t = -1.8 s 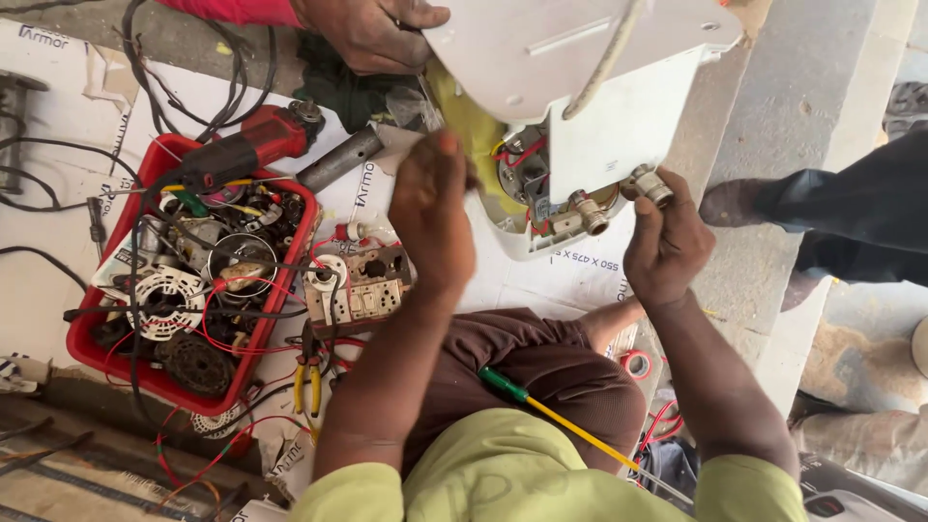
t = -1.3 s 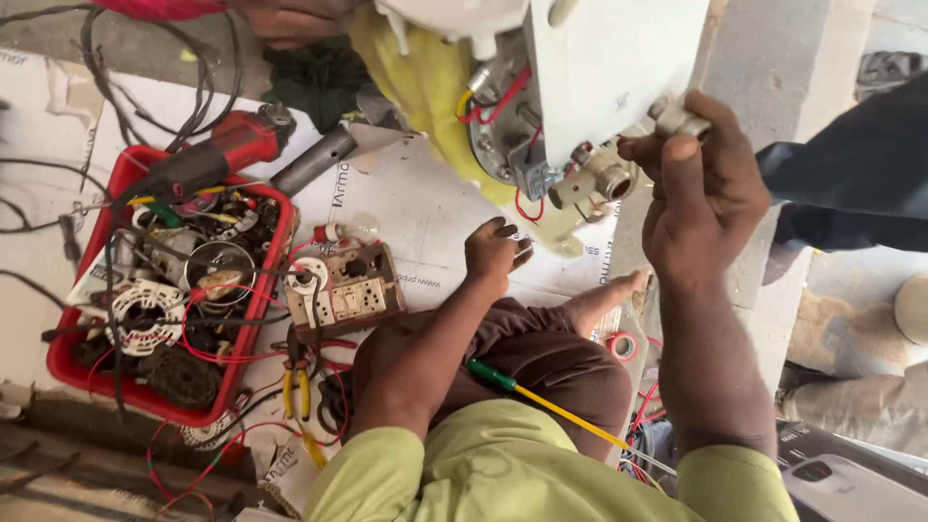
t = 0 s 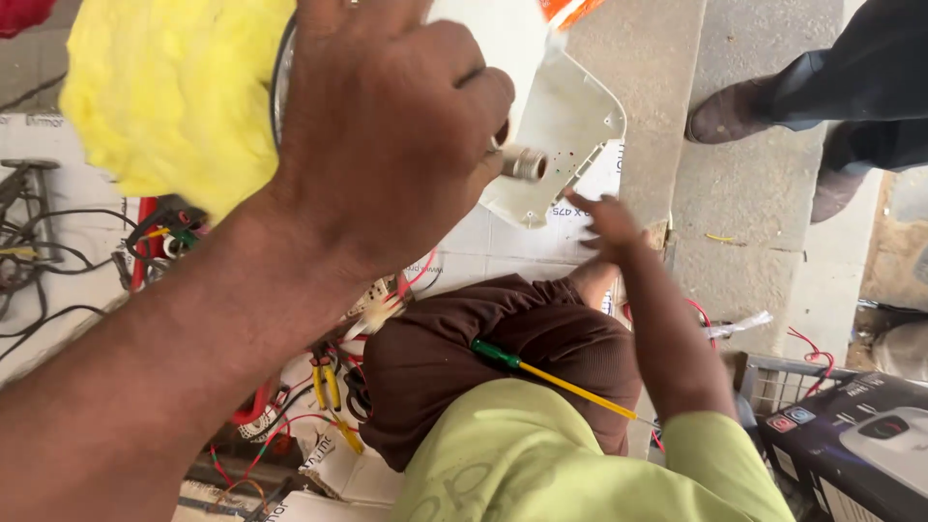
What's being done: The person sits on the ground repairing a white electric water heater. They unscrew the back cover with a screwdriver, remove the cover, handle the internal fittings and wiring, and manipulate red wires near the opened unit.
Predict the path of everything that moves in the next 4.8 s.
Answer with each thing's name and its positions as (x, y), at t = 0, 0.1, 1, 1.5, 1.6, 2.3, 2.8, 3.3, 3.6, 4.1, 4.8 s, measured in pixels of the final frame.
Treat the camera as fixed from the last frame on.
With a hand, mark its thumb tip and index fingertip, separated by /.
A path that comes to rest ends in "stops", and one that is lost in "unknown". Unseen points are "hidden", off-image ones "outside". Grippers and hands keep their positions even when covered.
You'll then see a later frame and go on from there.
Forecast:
water heater tank with yellow insulation: (218, 94) (213, 97) (273, 113) (342, 100) (338, 98) (364, 98) (383, 98) (399, 119) (364, 126) (314, 153) (314, 153)
white plastic heater cover: (563, 138) (563, 138) (774, 231) (843, 299) (834, 296) (759, 258) (750, 226) (752, 229) (721, 226) (658, 226) (658, 226)
white power cord with plug: hidden hidden hidden (632, 97) (633, 108) (576, 69) hidden hidden hidden (442, 73) (442, 73)
left hand: (473, 151)/(465, 128) (472, 138)/(466, 134) (547, 132)/(537, 128) (564, 162)/(544, 167) (579, 154)/(567, 158) (575, 186)/(571, 194) (565, 217)/(558, 219) (581, 255)/(575, 254) (582, 298)/(584, 292) (454, 304)/(458, 296) (480, 270)/(481, 273)
right hand: (572, 192)/(582, 203) (551, 192)/(561, 210) (768, 377)/(775, 363) (745, 409)/(747, 411) (747, 397)/(743, 390) (696, 342)/(684, 331) (693, 334)/(677, 324) (712, 344)/(677, 330) (705, 351)/(661, 338) (676, 333)/(670, 348) (524, 254)/(538, 219)

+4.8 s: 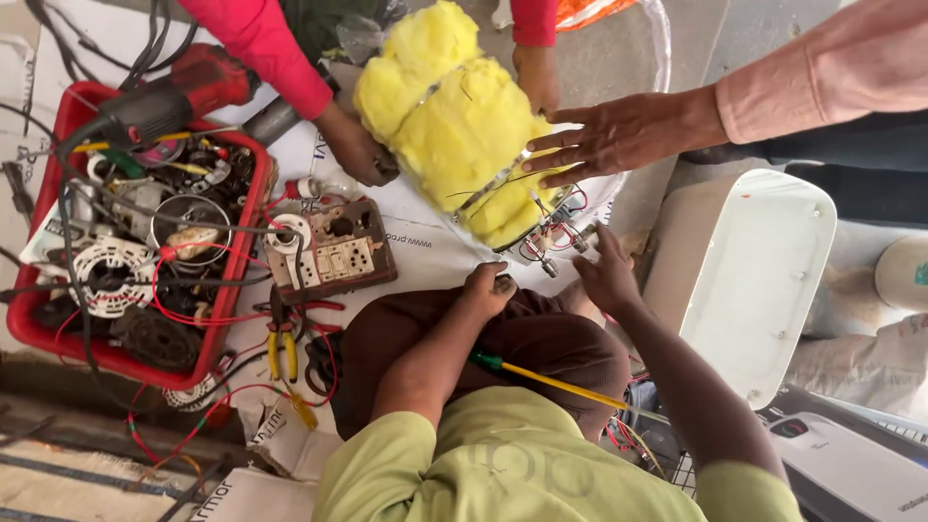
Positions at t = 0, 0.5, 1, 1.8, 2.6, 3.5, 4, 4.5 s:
white power cord with plug: (657, 65) (657, 65) (657, 65) (657, 65) (657, 65) (702, 55) (774, 127) (673, 197)
left hand: (503, 263)/(501, 266) (498, 255)/(496, 268) (493, 259)/(492, 266) (483, 219)/(468, 216) (319, 304)/(336, 321) (491, 219)/(496, 216) (536, 220)/(539, 228) (603, 131)/(615, 132)
right hand: (579, 262)/(598, 229) (571, 254)/(588, 229) (568, 271)/(585, 256) (552, 206)/(561, 199) (579, 218)/(579, 215) (771, 108)/(716, 97) (750, 187)/(748, 173) (679, 333)/(649, 317)

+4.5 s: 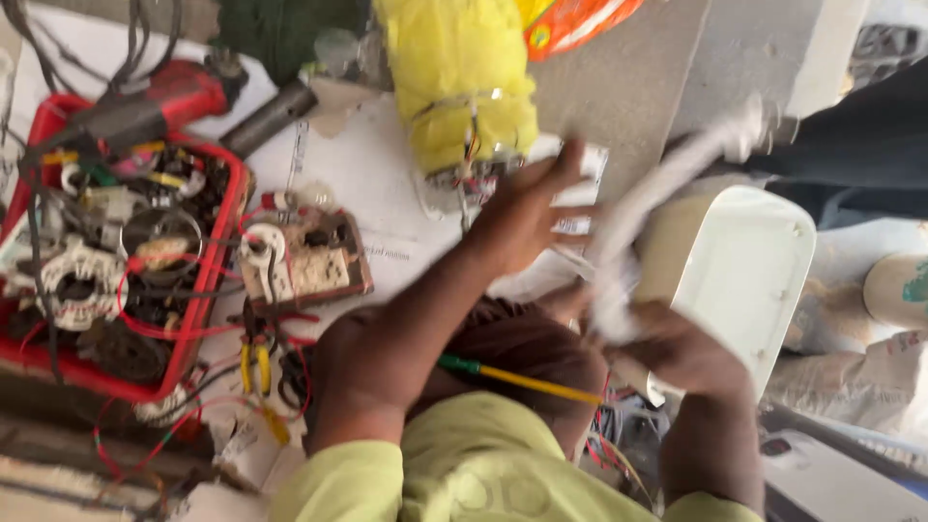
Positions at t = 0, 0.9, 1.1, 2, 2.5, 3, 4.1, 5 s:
white power cord with plug: (624, 232) (546, 353) (521, 300) (542, 234) (525, 228) (505, 216) stops
yellow-handled pliers: (255, 357) (255, 357) (255, 357) (255, 357) (255, 357) (255, 357) (218, 351) (64, 453)
left hand: (558, 150)/(577, 144) (495, 214)/(502, 216) (406, 229)/(397, 205) (432, 231)/(412, 214) (424, 228)/(418, 223) (232, 306)/(237, 307) (221, 335)/(222, 350) (54, 421)/(54, 422)
right hand: (637, 365)/(607, 346) (601, 376)/(579, 358) (623, 344)/(618, 323) (619, 240)/(626, 236) (626, 255)/(626, 249) (631, 329)/(619, 318) (565, 318)/(561, 300) (582, 282)/(586, 283)

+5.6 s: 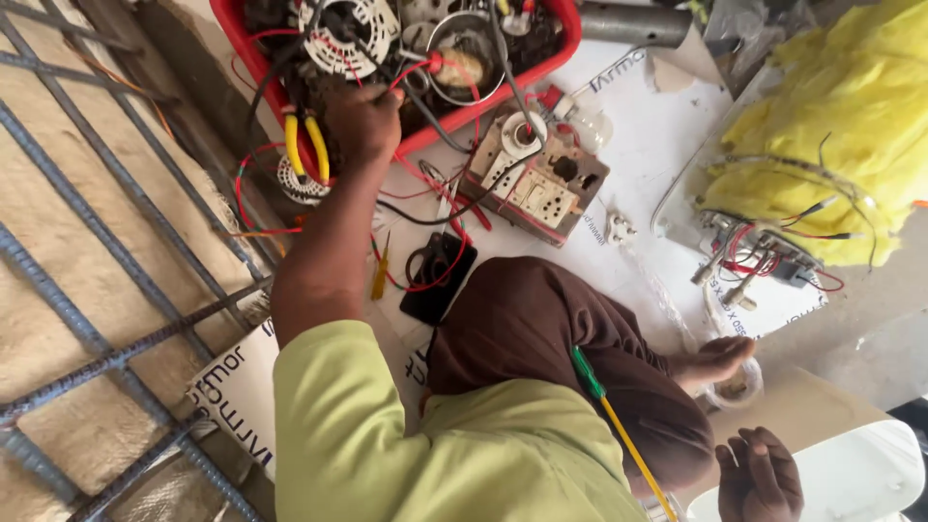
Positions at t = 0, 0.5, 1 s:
red test wire: (403, 152) (469, 166) (686, 229)
left hand: (391, 88)/(375, 84) (466, 165)/(492, 156) (492, 286)/(487, 274)
right hand: (760, 446)/(758, 440) (528, 324)/(546, 243) (850, 318)/(762, 272)

